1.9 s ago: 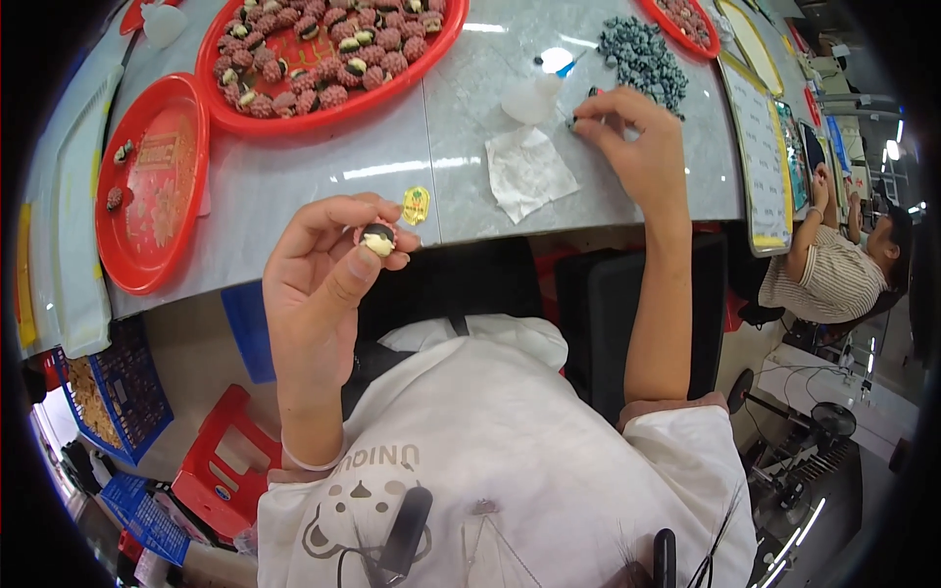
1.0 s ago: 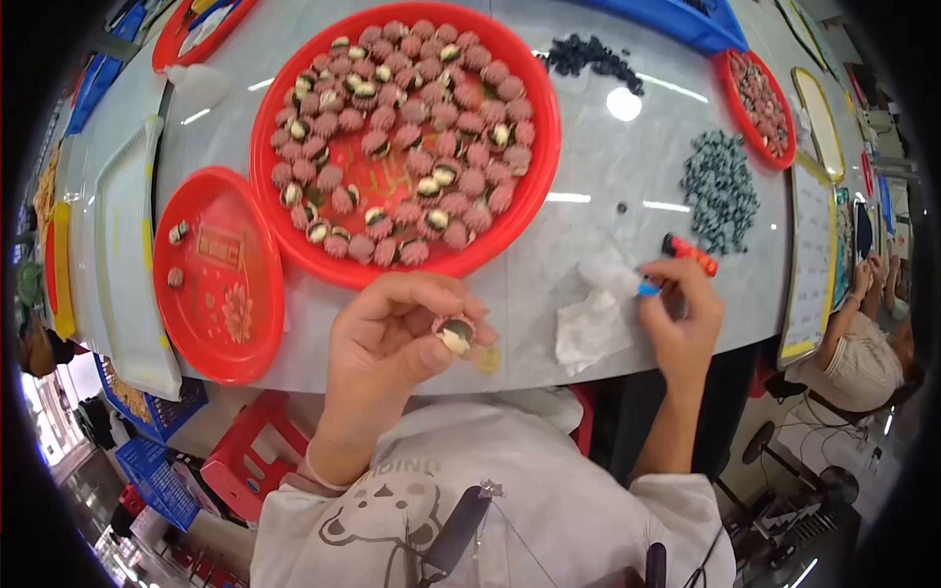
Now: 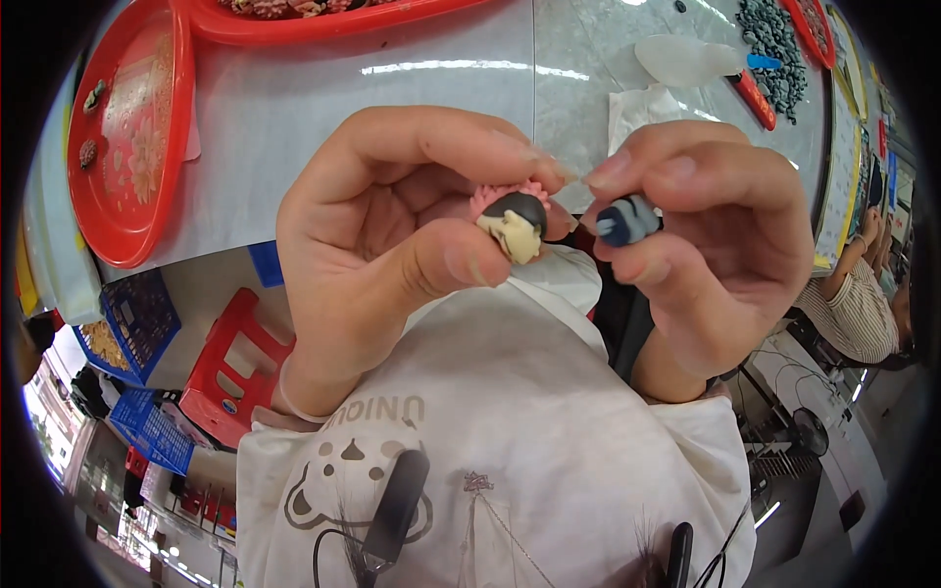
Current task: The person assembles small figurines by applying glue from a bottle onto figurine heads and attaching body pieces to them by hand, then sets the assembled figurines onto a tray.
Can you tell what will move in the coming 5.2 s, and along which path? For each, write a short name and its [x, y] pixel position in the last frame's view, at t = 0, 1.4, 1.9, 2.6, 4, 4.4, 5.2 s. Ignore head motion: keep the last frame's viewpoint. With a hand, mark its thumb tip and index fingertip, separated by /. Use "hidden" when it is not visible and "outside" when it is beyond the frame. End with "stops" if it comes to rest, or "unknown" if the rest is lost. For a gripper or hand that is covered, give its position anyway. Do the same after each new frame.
glue bottle with blue needle tip: [691, 60] [691, 60] [749, 35] [797, 127] [673, 22] stops
pink-haired figurine head: [512, 220] [85, 149] stops
gray-blue figurine body: [629, 220] [84, 165] stops
pink-haired figurine head: hidden outside [480, 122] [524, 150] [436, 163] [442, 168] [552, 173]
left hand: [501, 296]/[489, 140] outside [489, 75]/[491, 27] [566, 127]/[548, 55] [556, 142]/[525, 85] [549, 155]/[524, 86] [632, 173]/[592, 91]
right hand: [638, 270]/[659, 173] [790, 168]/[795, 139] [717, 82]/[713, 30] [868, 276]/[825, 125] [777, 99]/[783, 88] [778, 93]/[776, 80] [767, 163]/[715, 119]

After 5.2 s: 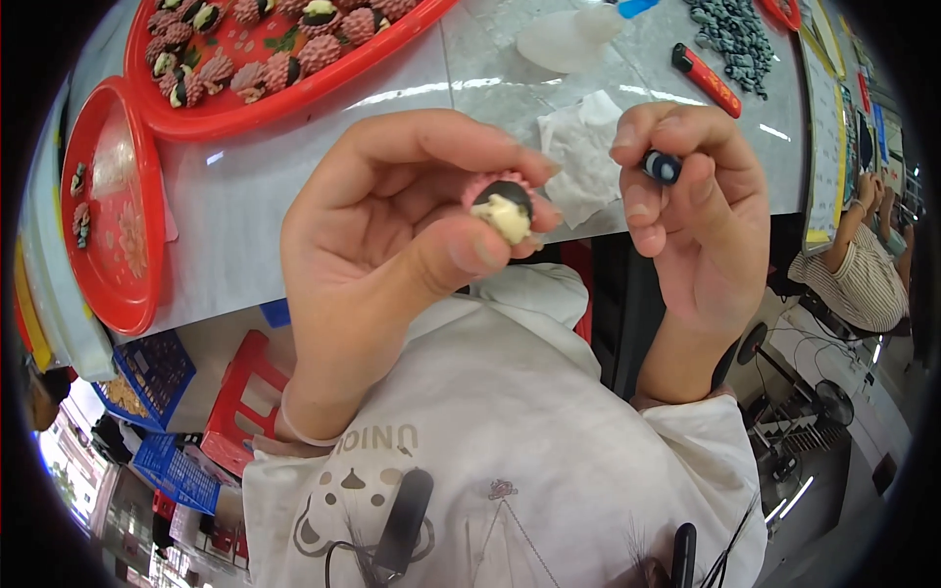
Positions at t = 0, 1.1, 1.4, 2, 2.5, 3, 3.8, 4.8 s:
glue bottle with blue needle tip: [570, 38] [570, 38] [570, 38] [587, 48] [769, 134] [752, 160] [722, 254] [564, 44]
pink-haired figurine head: [500, 207] [315, 189] [78, 187] stops
gray-blue figurine body: [660, 166] [236, 198] hidden hidden hidden hidden hidden hidden
pink-haired figurine head: hidden hidden hidden [353, 142] [442, 168] [442, 187] [471, 196] [439, 193]
left hand: [501, 243]/[491, 136] [207, 251]/[235, 112] [161, 71]/[175, 23] [335, 145]/[370, 75] [419, 187]/[451, 121] [431, 217]/[431, 153] [479, 256]/[456, 145] [421, 227]/[409, 150]
right hand: [711, 167]/[646, 127] [540, 349]/[550, 204] [697, 159]/[681, 102] [583, 91]/[588, 28] [833, 258]/[768, 97] [834, 198]/[757, 89] [792, 317]/[806, 163] [683, 84]/[700, 48]

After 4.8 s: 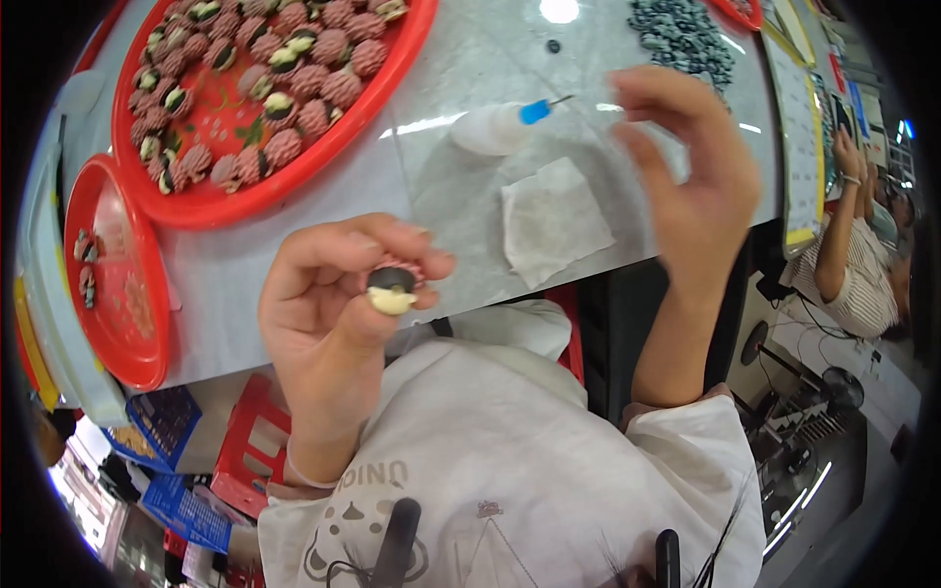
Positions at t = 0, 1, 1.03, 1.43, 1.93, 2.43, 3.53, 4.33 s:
glue bottle with blue needle tip: [494, 128] [494, 128] [494, 128] [494, 128] [494, 128] [494, 128] [604, 292] [578, 349]
pink-haired figurine head: [393, 285] [441, 302] [440, 304] [445, 336] [413, 305] hidden hidden hidden
gray-blue figurine body: hidden [655, 209] [645, 219] [506, 323] [454, 308] hidden hidden hidden
pink-haired figurine head: hidden hidden hidden hidden hidden hidden [388, 274] [408, 285]
left hand: [378, 320]/[366, 245] [421, 334]/[421, 228] [425, 337]/[425, 225] [442, 415]/[423, 278] [431, 350]/[411, 232] [158, 149]/[178, 93] [357, 304]/[387, 215] [386, 316]/[413, 229]
right hand: [635, 125]/[649, 85] [688, 230]/[665, 171] [679, 241]/[654, 178] [509, 366]/[549, 294] [473, 363]/[495, 325] [654, 210]/[661, 172] [695, 343]/[691, 171] [672, 427]/[733, 224]

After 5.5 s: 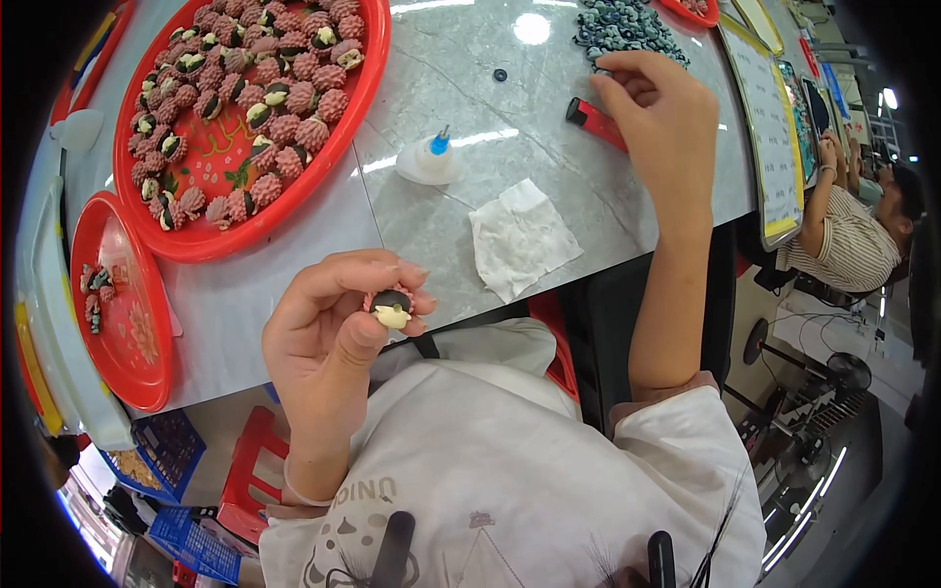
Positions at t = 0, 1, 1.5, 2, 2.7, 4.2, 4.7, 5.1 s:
glue bottle with blue needle tip: [428, 160] [428, 160] [428, 160] [428, 160] [428, 160] [517, 249] [437, 353] [509, 315]
pink-haired figurine head: [390, 306] [413, 318] [411, 321] [414, 326] [349, 331] hidden hidden hidden
gray-blue figurine body: hidden [470, 308] [442, 321] [446, 334] hidden hidden hidden hidden
pink-haired figurine head: hidden hidden hidden hidden hidden [341, 297] [362, 299] [373, 295]
left hand: [371, 322]/[382, 266] [386, 357]/[400, 256] [415, 371]/[398, 290] [401, 349]/[398, 265] [337, 374]/[379, 280] [331, 327]/[348, 239] [354, 326]/[363, 247] [362, 323]/[378, 247]
right hand: [607, 82]/[613, 67] [494, 346]/[497, 275] [446, 342]/[464, 314] [470, 394]/[474, 307] [422, 396]/[407, 277] [633, 274]/[591, 141] [557, 402]/[639, 217] [622, 360]/[659, 204]

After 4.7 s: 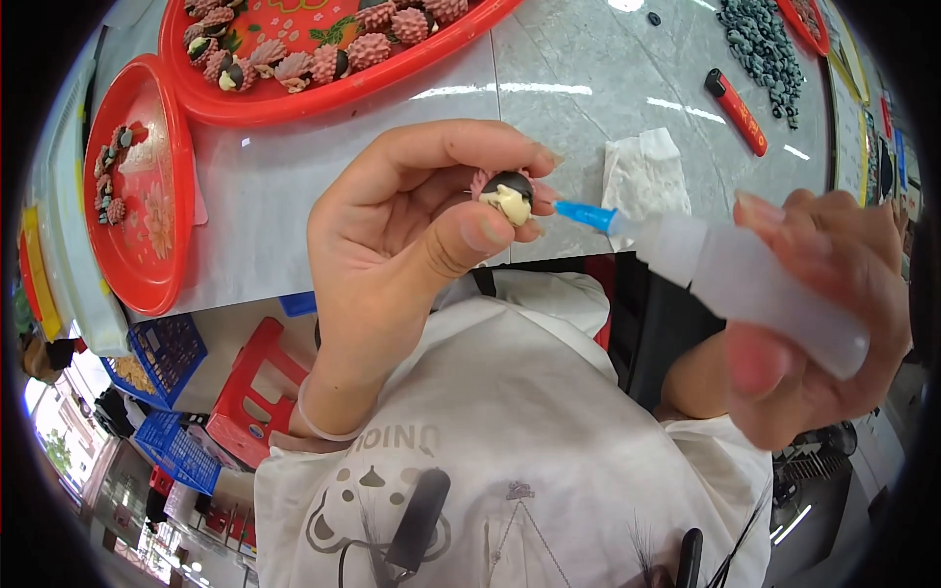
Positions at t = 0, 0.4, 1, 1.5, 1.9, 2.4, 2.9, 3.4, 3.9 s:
glue bottle with blue needle tip: [750, 282] [793, 257] [632, 67] stops
pink-haired figurine head: [504, 196] [525, 193] [508, 196] [525, 197] [521, 209] [577, 238] [556, 229] [108, 151] hidden
gray-blue figurine body: hidden hidden hidden hidden [791, 121] [659, 246] [597, 230] [97, 153] hidden
left hand: [507, 226]/[504, 136] [524, 223]/[526, 141] [503, 220]/[493, 158] [525, 226]/[516, 153] [516, 232]/[517, 150] [589, 273]/[548, 164] [568, 319]/[529, 188] [117, 151]/[123, 88] [253, 49]/[248, 37]
right hand: [761, 371]/[841, 206] [801, 339]/[837, 201] [770, 92]/[780, 76] [756, 78]/[763, 67] [816, 141]/[794, 96] [657, 292]/[694, 207] [590, 273]/[640, 234] [702, 289]/[708, 178] [766, 165]/[760, 131]

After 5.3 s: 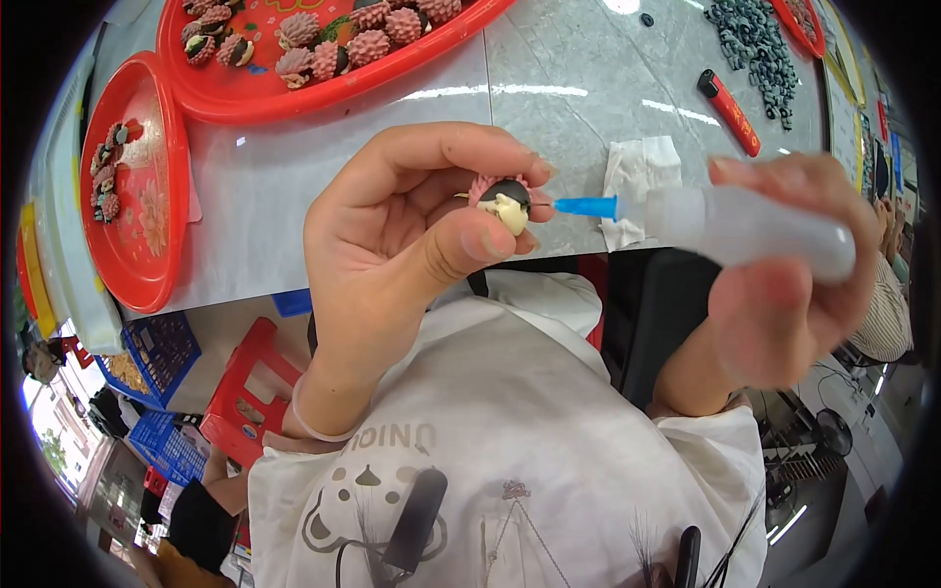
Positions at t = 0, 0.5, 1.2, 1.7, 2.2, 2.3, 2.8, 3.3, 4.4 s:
glue bottle with blue needle tip: [743, 228] [772, 263] [614, 71] [614, 71] [614, 71] [614, 71] [614, 71] [614, 71] [699, 128]
pink-haired figurine head: [501, 201] [503, 192] [507, 191] [514, 204] [573, 230] [578, 242] [569, 246] [105, 137] [93, 105]
gray-blue figurine body: hidden hidden hidden [781, 145] [720, 226] [685, 237] [607, 252] [111, 157] [91, 123]
pink-haired figurine head: [298, 31] [298, 31] [298, 31] [298, 31] [298, 31] [298, 31] [298, 31] [298, 31] [390, 164]
left hand: [515, 237]/[499, 142] [488, 231]/[502, 139] [474, 234]/[468, 155] [474, 248]/[480, 156] [564, 256]/[545, 160] [580, 271]/[548, 172] [576, 331]/[538, 199] [111, 197]/[126, 105] [349, 192]/[379, 93]
right hand: [794, 294]/[794, 150] [765, 362]/[830, 213] [756, 76]/[764, 63] [794, 171]/[783, 122] [750, 258]/[731, 190] [715, 268]/[706, 189] [607, 248]/[660, 246] [681, 377]/[700, 233] [700, 162]/[685, 81]

